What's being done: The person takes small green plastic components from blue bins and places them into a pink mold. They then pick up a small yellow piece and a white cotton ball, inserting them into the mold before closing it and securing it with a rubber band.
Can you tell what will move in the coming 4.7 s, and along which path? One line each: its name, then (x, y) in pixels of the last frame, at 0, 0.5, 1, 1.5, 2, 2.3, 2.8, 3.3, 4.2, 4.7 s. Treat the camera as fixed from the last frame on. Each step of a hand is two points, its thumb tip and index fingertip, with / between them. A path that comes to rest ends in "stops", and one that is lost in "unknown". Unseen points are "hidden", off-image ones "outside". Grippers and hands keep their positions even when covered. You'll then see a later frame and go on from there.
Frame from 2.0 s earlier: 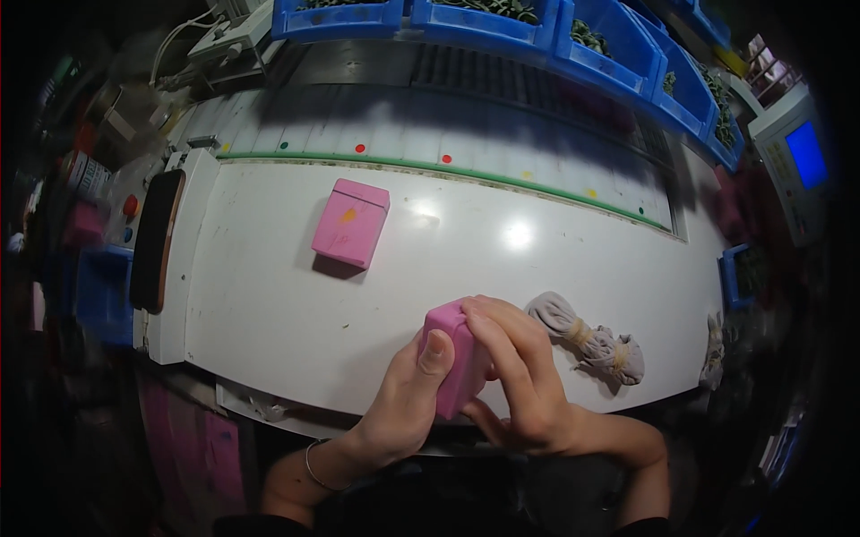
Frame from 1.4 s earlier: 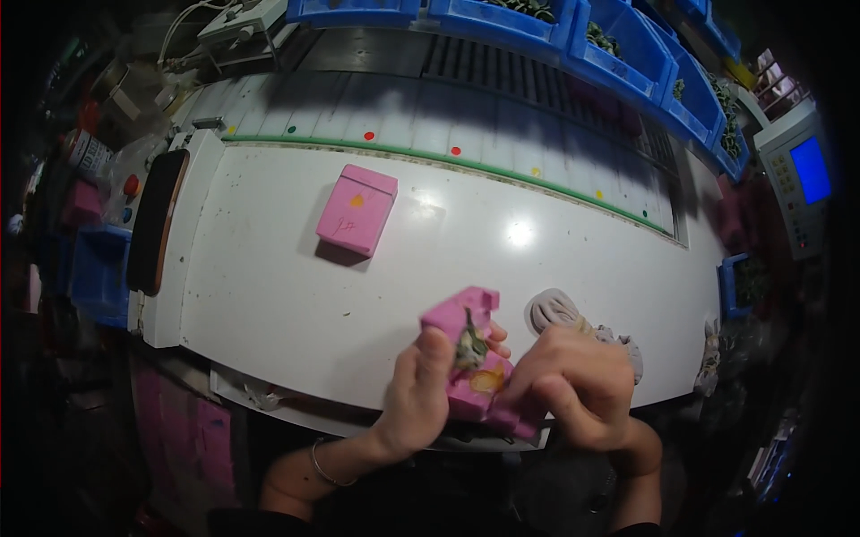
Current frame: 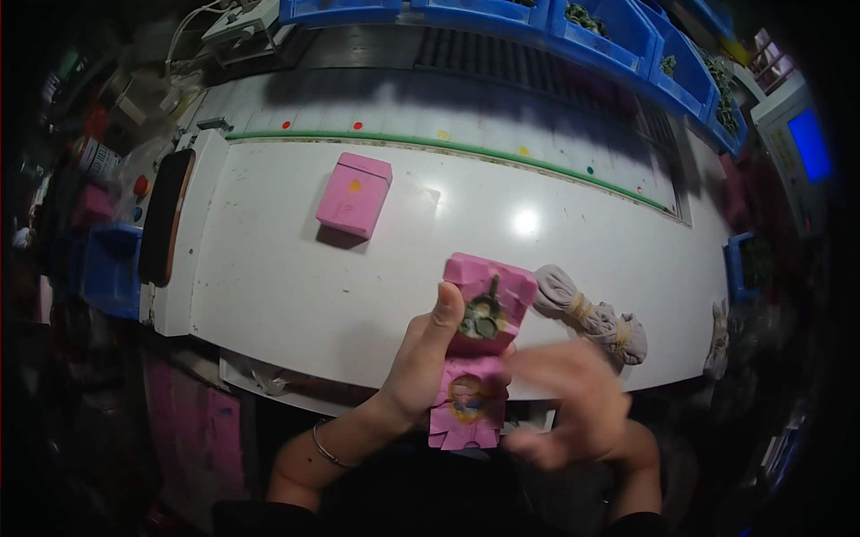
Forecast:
pink rubber mold: (476, 352) (484, 371) (479, 353) (483, 349) (480, 357) (429, 419) (426, 440) stops
small green molded piece: (482, 313) (511, 348) (512, 351) (522, 346) (531, 341) (543, 330) (477, 262) (484, 292) (496, 356) (477, 320)
left hand: (423, 272)/(510, 323) (472, 350)/(522, 303) (491, 332)/(513, 314) (525, 336)/(507, 328) (520, 349)/(510, 327) (486, 353)/(499, 333) (490, 267)/(497, 298) (510, 285)/(514, 323) (509, 365)/(519, 332) (492, 347)/(495, 291)
right hand: (482, 441)/(511, 362) (524, 289)/(486, 291) (483, 373)/(504, 321) (498, 359)/(510, 327) (519, 352)/(533, 320) (506, 357)/(545, 304) (499, 303)/(494, 258) (531, 306)/(514, 271) (525, 356)/(527, 386) (534, 327)/(530, 361)

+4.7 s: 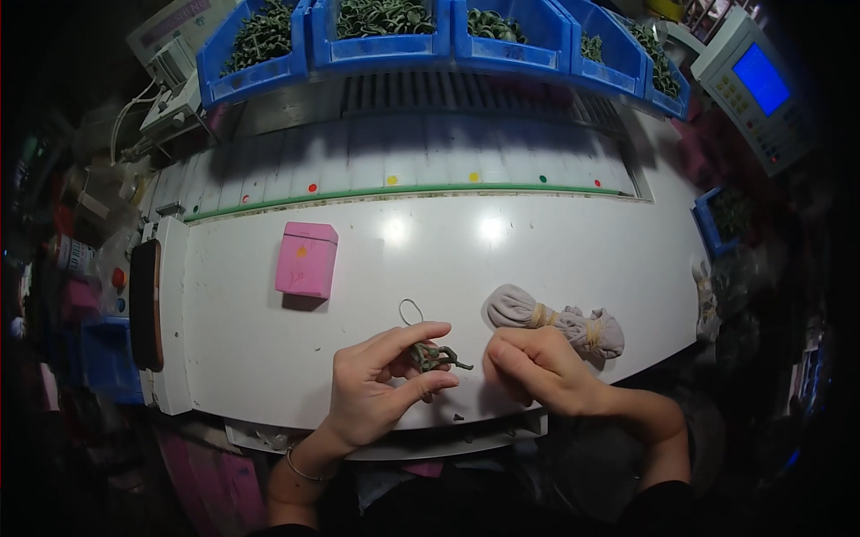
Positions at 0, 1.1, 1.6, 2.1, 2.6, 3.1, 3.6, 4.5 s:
pink rubber mold: (423, 469) hidden (441, 458) (428, 461) (397, 432) (425, 373) (445, 384) (425, 335)
tied white cloth bundle: (554, 321) (554, 321) (554, 321) (554, 321) (554, 321) (554, 321) (554, 321) (516, 297)
left hand: (454, 378)/(446, 326) (408, 480)/(419, 459) (446, 460)/(437, 450) (441, 462)/(435, 434) (437, 472)/(357, 366) (310, 340)/(452, 276) (410, 381)/(484, 328) (383, 274)/(441, 303)
right hand: (490, 352)/(497, 382) outside (559, 206)/(534, 196) (473, 405)/(457, 392) (431, 466)/(386, 375) (462, 372)/(447, 306) (469, 396)/(475, 380) (539, 335)/(512, 287)

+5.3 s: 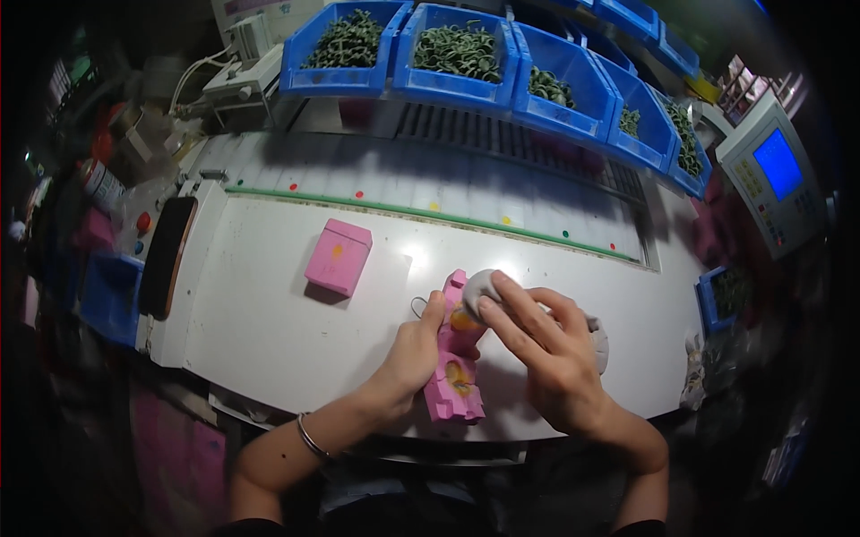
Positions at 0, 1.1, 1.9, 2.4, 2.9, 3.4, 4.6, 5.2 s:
pink rubber mold: (456, 353) (467, 350) (459, 394) (438, 375) (447, 378) (443, 378) (460, 377) (384, 357)
tied white cloth bundle: (531, 318) (583, 364) (583, 364) (541, 353) (504, 339) (510, 360) (533, 367) (533, 367)
black rubber band: (419, 307) (419, 307) (419, 307) (419, 307) (419, 307) (419, 307) (419, 307) (414, 288)
left hand: (437, 295)/(472, 327) (499, 396)/(454, 296) (449, 356)/(467, 290) (433, 308)/(458, 307) (437, 305)/(462, 311) (418, 301)/(443, 302) (478, 414)/(478, 313) (407, 367)/(404, 325)
right hand: (519, 349)/(481, 307) (491, 366)/(485, 342) (508, 293)/(482, 312) (532, 371)/(508, 326) (508, 370)/(478, 320) (483, 377)/(463, 343) (464, 404)/(474, 345) (418, 290)/(427, 283)

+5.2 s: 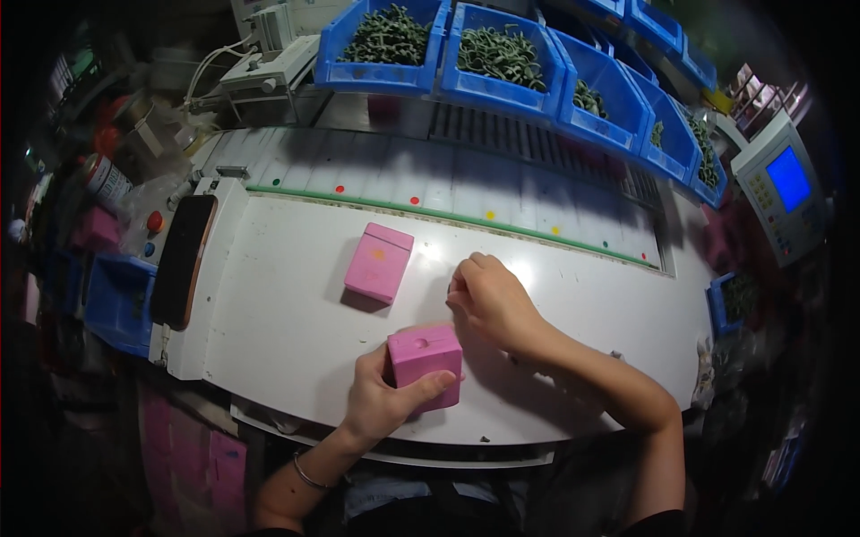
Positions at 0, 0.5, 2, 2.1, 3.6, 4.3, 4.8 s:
pink rubber mold: (426, 365) (445, 378) (379, 258) (360, 233) hidden hidden hidden
pink rubber mold: (379, 264) (379, 264) (379, 264) (379, 264) (462, 331) (425, 357) (461, 341)
black rubber band: (450, 294) (478, 339) (391, 229) (369, 203) hidden hidden hidden
black rubber band: (388, 240) (388, 240) hidden hidden (460, 310) (478, 318) hidden
left hand: (452, 375)/(442, 332) (471, 411)/(469, 340) (364, 263)/(387, 271) (334, 227)/(360, 235) (474, 356)/(448, 276) (436, 367)/(432, 335) (466, 349)/(442, 300)
right hand: (452, 295)/(461, 289) (491, 342)/(484, 326) (524, 356)/(507, 314) (522, 358)/(507, 321) (492, 331)/(496, 307) (493, 309)/(491, 303) (456, 391)/(474, 289)

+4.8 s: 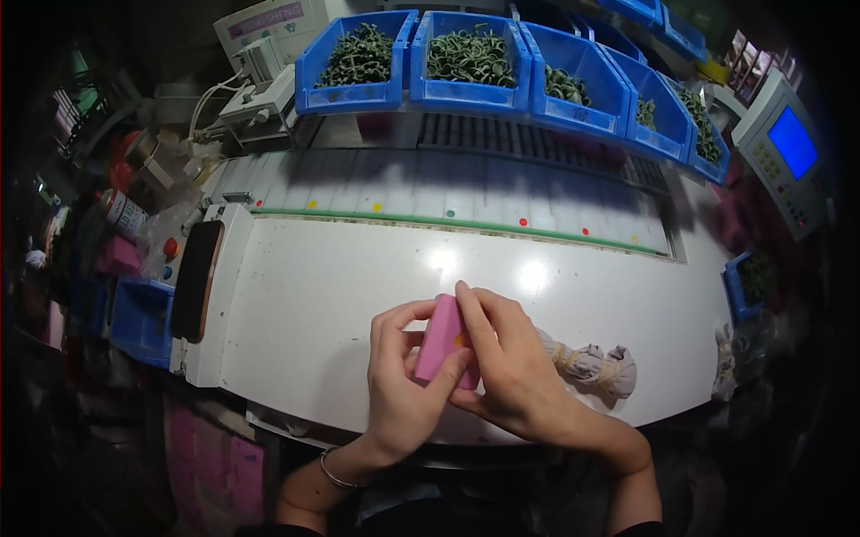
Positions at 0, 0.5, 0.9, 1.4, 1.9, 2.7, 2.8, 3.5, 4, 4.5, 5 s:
pink rubber mold: (447, 344) (462, 357) (478, 364) (450, 368) (463, 410) (455, 420) (455, 422) (466, 421) (464, 425) (462, 428) (468, 431)
small green molded piece: hidden hidden hidden (445, 332) (477, 380) (478, 379) (483, 381) (492, 385) (494, 391) (498, 397) (499, 402)
left hand: (459, 351)/(431, 304) (435, 337)/(489, 351) (435, 333)/(499, 346) (394, 314)/(468, 325) (442, 350)/(483, 321) (454, 350)/(494, 351) (461, 352)/(496, 356) (472, 352)/(504, 355) (479, 355)/(511, 374) (479, 362)/(510, 368) (481, 372)/(509, 366)
right hand: (451, 393)/(458, 291) (464, 399)/(477, 313) (468, 397)/(503, 335) (471, 443)/(465, 428) (498, 325)/(485, 328) (465, 407)/(475, 361) (467, 405)/(477, 361) (478, 389)/(494, 359) (476, 411)/(489, 366) (482, 417)/(484, 371) (505, 404)/(509, 367)

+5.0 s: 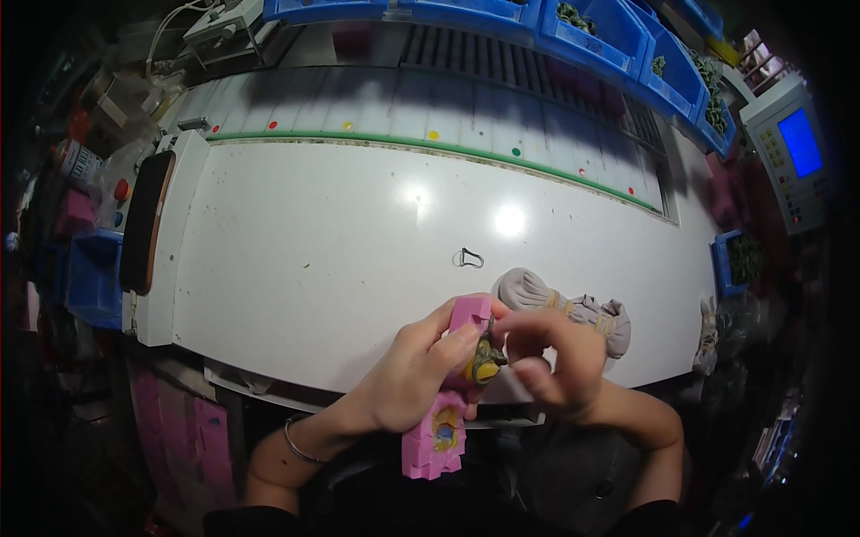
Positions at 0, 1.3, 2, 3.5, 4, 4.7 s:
pink rubber mold: (450, 391) (440, 421) (461, 398) (436, 353) (418, 315) (470, 377)
small green molded piece: (486, 357) (520, 318) (473, 344) (646, 111) hidden hidden
left hand: (467, 321)/(497, 315) (477, 369)/(483, 301) (487, 369)/(488, 323) (443, 316)/(452, 281) (406, 284)/(422, 267) (389, 240)/(484, 271)
right hand: (494, 360)/(500, 316) (538, 354)/(548, 341) (518, 361)/(514, 338) (658, 112)/(653, 124) (675, 74)/(659, 63) (486, 382)/(491, 329)

